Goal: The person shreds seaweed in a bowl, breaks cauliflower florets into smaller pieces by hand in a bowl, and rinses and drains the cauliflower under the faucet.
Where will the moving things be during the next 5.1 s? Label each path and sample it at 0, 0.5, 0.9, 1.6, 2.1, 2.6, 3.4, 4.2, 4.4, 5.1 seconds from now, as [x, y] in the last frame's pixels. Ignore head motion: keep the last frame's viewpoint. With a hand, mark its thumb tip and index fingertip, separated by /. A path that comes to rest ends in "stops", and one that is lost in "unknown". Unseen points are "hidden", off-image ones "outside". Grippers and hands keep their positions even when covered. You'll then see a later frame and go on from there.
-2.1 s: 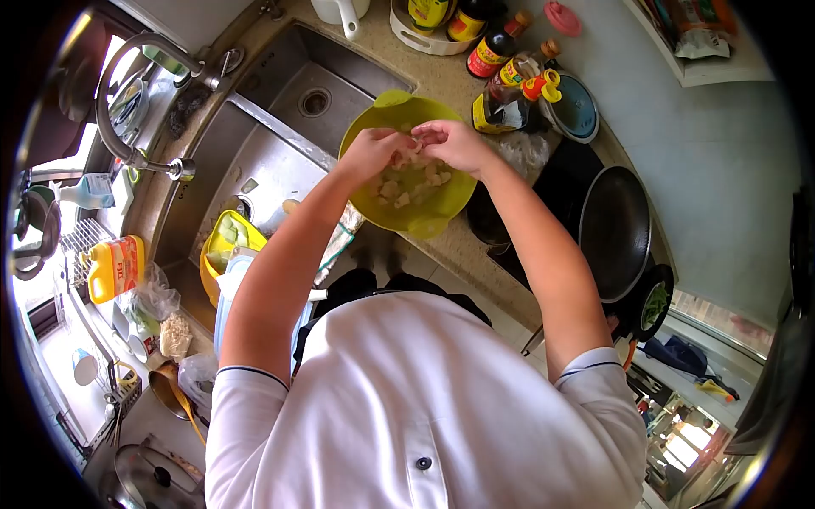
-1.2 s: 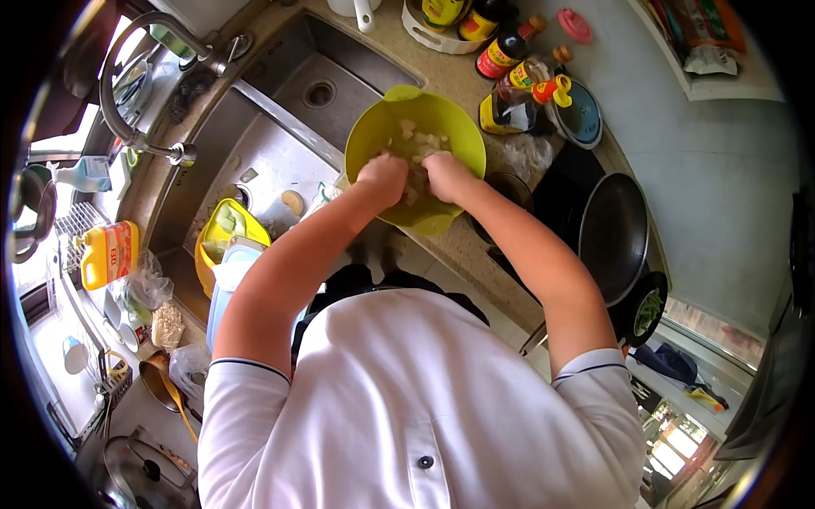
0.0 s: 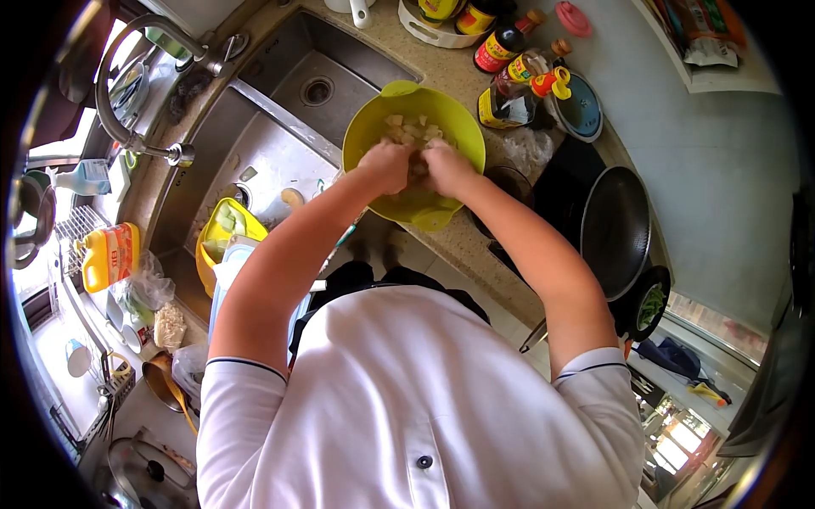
handful of pale cauliflower pieces: [415, 150] [411, 162] [416, 164] [413, 168] [413, 175] [414, 175] [407, 191] [421, 169] [417, 157] [404, 175]
left hand: [401, 164]/[410, 146] [400, 149]/[390, 149] [387, 165]/[389, 168] [395, 155]/[394, 145] [402, 163]/[400, 161] [397, 176]/[400, 150] [400, 181]/[402, 178] [422, 168]/[433, 156] [434, 171]/[441, 157] [402, 134]/[430, 136]
right hand: [424, 168]/[424, 155] [427, 155]/[429, 145] [428, 168]/[423, 161] [427, 170]/[427, 155] [418, 165]/[412, 155] [431, 176]/[424, 154] [407, 169]/[409, 180] [422, 139]/[409, 143] [423, 143]/[409, 142] [400, 164]/[406, 156]

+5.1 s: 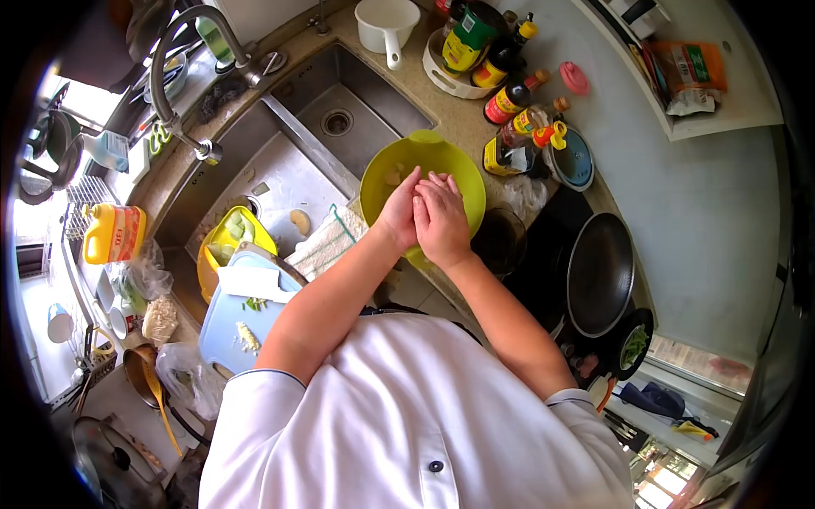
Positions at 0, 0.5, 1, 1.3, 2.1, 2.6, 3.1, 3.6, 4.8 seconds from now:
handful of pale cauliflower pieces: [420, 204] [408, 175] [400, 159] [391, 154] [383, 184] [420, 190] [410, 174] [413, 156] [395, 149]
left hand: [421, 169]/[445, 173] [413, 145]/[413, 162] [407, 128]/[406, 145] [397, 122]/[394, 139] [384, 153]/[387, 163] [428, 161]/[448, 174] [414, 145]/[422, 156] [418, 129]/[427, 139] [401, 123]/[410, 133]
right hand: [420, 193]/[424, 187] [440, 178]/[440, 185] [397, 176]/[386, 184] [408, 162]/[401, 160] [425, 149]/[423, 153] [426, 196]/[424, 190] [447, 185]/[451, 183] [416, 212]/[418, 212] [421, 185]/[417, 187]

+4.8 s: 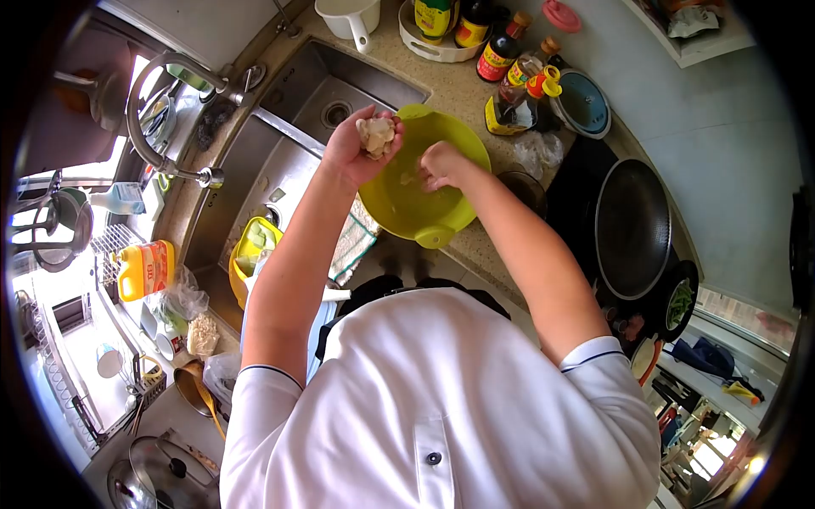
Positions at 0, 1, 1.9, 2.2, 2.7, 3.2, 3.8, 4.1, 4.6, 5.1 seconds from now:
green plastic bowl: [424, 176] [424, 176] [424, 176] [424, 176] [424, 176] [424, 176] [424, 176] [424, 176] [424, 176] [407, 162]
handful of pale cauliflower pieces: [374, 135] [368, 145] [400, 170] [403, 172] hidden hidden [416, 160] [407, 142] [394, 140] [328, 147]
left hand: [375, 107]/[384, 115] [364, 118]/[372, 125] [406, 138]/[419, 150] [407, 136]/[421, 145] [415, 141]/[437, 142] [420, 151]/[435, 150] [416, 130]/[430, 133] [412, 116]/[418, 124] [404, 110]/[407, 124] [328, 114]/[335, 124]
right hand: [422, 161]/[418, 165] [395, 143]/[398, 159] [406, 172]/[399, 166] [411, 173]/[403, 164] [403, 170]/[403, 153] [411, 173]/[407, 159] [422, 134]/[422, 126] [468, 160]/[462, 163] [454, 230]/[470, 243] [429, 206]/[426, 199]

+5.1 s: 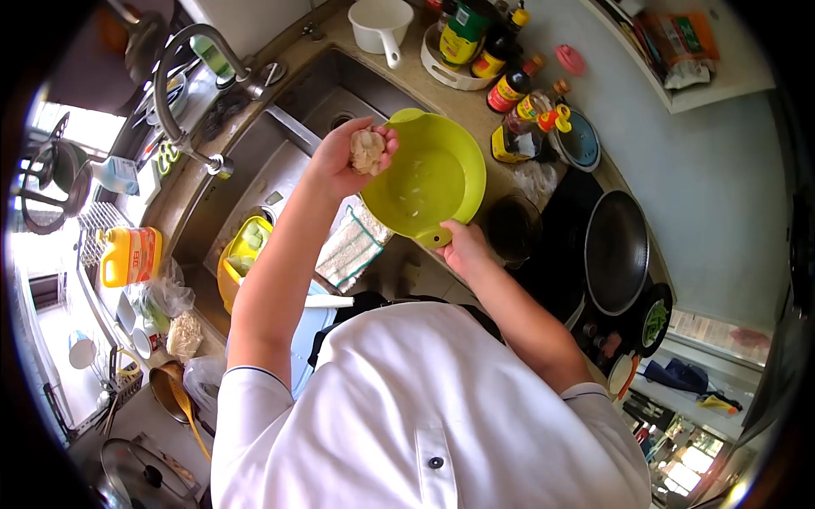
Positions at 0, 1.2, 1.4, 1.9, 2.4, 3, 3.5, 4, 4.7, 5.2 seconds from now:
green plastic bowl: [423, 177] [271, 143] [302, 149] [282, 139] [258, 157] [251, 131] [291, 164] [263, 177] [237, 191] [237, 196]
handful of pale cauliflower pieces: [367, 150] [241, 224] [243, 237] [233, 262] [218, 271] [238, 259] [265, 195] [269, 178] [248, 188] [246, 193]
left hand: [371, 119]/[378, 129] [224, 204]/[229, 204] [227, 215]/[231, 217] [217, 242]/[221, 242] [199, 251]/[205, 251] [219, 242]/[225, 242] [242, 181]/[254, 184] [257, 185]/[245, 175] [237, 185]/[234, 183] [262, 195]/[256, 185]
right hand: [444, 220]/[439, 213] [321, 153]/[331, 112] [346, 148]/[347, 145] [274, 91]/[282, 89] [296, 152]/[294, 148] [306, 129]/[283, 93] [333, 176]/[330, 170] [292, 198]/[290, 191] [272, 194]/[268, 186] [272, 199]/[269, 189]

